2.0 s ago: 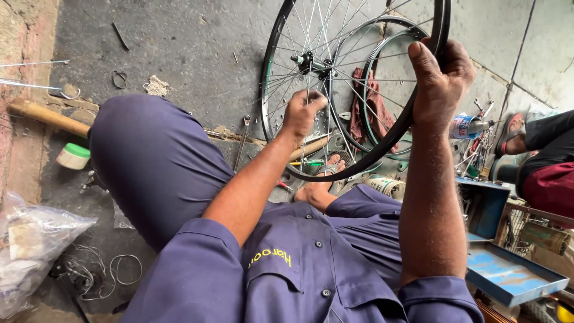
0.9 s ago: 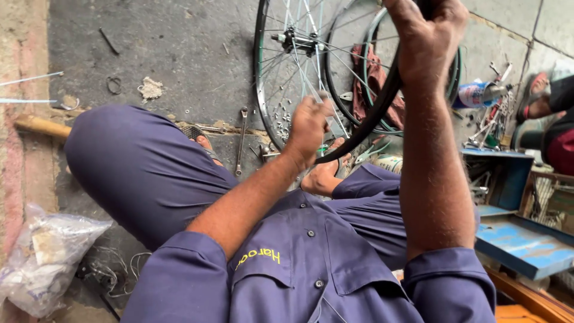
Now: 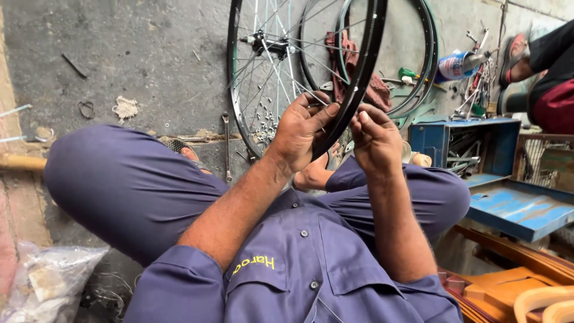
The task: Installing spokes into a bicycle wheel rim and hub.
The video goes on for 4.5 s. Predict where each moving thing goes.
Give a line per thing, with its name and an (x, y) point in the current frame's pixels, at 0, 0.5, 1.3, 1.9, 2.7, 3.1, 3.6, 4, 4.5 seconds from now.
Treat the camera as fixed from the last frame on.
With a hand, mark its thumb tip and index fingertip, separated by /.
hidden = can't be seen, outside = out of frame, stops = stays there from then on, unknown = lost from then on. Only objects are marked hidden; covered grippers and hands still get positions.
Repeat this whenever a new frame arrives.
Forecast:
black spoked bicycle wheel: (274, 46) (276, 44) (278, 44) (277, 48) (276, 49) (269, 48) (271, 65) (267, 67) (261, 68)
left hand: (330, 106)/(327, 99) (326, 100)/(325, 93) (326, 99)/(325, 92) (325, 101)/(324, 94) (325, 101)/(324, 95) (325, 102)/(321, 90) (338, 110)/(330, 106) (342, 122)/(344, 110) (345, 119)/(352, 111)
right hand: (364, 114)/(361, 107) (360, 127)/(359, 116) (363, 124)/(358, 118) (361, 128)/(360, 121) (340, 119)/(344, 111) (337, 115)/(349, 98) (340, 70)/(362, 71) stops

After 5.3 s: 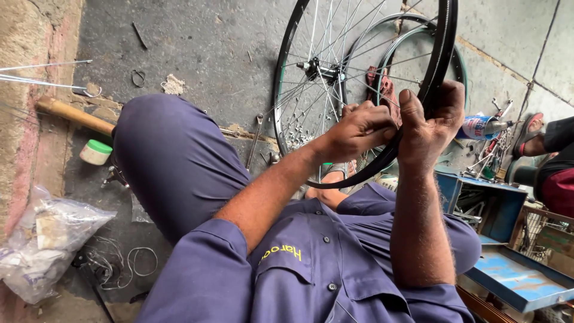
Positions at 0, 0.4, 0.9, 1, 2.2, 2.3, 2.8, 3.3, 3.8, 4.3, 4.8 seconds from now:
black spoked bicycle wheel: (327, 73) (331, 72) (334, 66) (335, 62) (363, 64) (364, 64) (356, 63) (375, 65) (386, 75) (384, 76) (389, 80)
left hand: (393, 136)/(395, 135) (394, 135)/(396, 134) (353, 112)/(344, 111) (349, 115)/(347, 109) (389, 128)/(387, 120) (391, 128)/(389, 120) (388, 126)/(385, 117) (379, 150)/(395, 131) (381, 130)/(382, 123) (382, 133)/(384, 123) (385, 141)/(388, 127)
right hand: (405, 91)/(426, 93) (408, 89)/(430, 90) (418, 72)/(436, 74) (420, 67)/(436, 69) (396, 154)/(395, 147) (398, 156)/(397, 149) (407, 160)/(405, 152) (402, 152)/(403, 141) (396, 151)/(405, 143) (395, 148)/(404, 138) (446, 95)/(440, 100)

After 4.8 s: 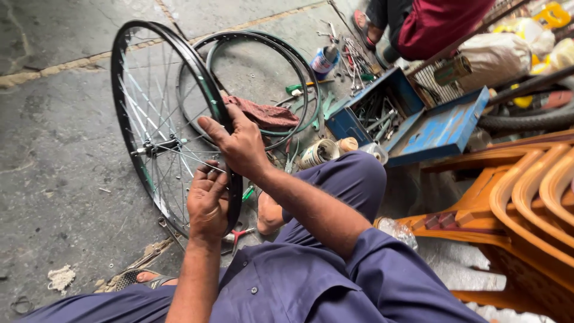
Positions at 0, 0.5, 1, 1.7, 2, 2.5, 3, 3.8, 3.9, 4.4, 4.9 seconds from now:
black spoked bicycle wheel: (164, 146) (159, 147) (155, 151) (143, 161) (126, 167) (101, 178) (120, 150) (101, 161) (101, 161) (96, 161) (96, 150)
left hand: (223, 174)/(216, 161) (221, 172)/(215, 163) (218, 175)/(207, 169) (229, 182)/(226, 174) (228, 175)/(227, 162) (203, 164)/(203, 162) (131, 187)/(119, 190) (128, 185)/(120, 185) (127, 190)/(118, 190) (176, 185)/(176, 199) (185, 172)/(185, 168)
right hand: (202, 122)/(213, 120) (200, 121)/(207, 114) (187, 132)/(200, 117) (200, 143)/(198, 116) (190, 129)/(198, 125) (146, 131)/(169, 126) unknown

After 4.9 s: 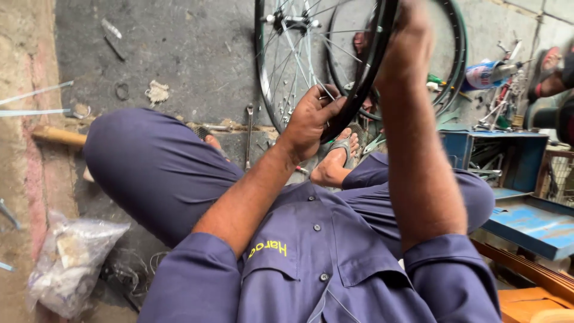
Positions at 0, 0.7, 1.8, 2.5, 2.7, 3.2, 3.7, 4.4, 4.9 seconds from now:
black spoked bicycle wheel: (295, 22) (302, 35) (300, 34) (306, 35) (311, 36) (309, 37) (303, 37) (290, 41) (289, 42)
right hand: (391, 7)/(378, 19) (382, 113)/(370, 110) (378, 126)/(377, 117) (355, 112)/(374, 105) (354, 118)/(374, 108) (374, 100)/(383, 95) (369, 30)/(381, 36) (363, 34)/(380, 36) (362, 36)/(380, 36)

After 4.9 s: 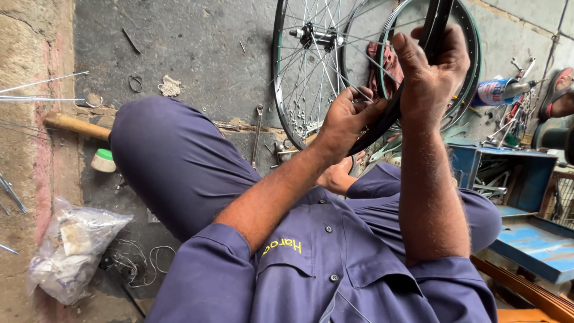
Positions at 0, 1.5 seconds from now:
left hand: (378, 104)/(374, 94) (364, 91)/(354, 75)

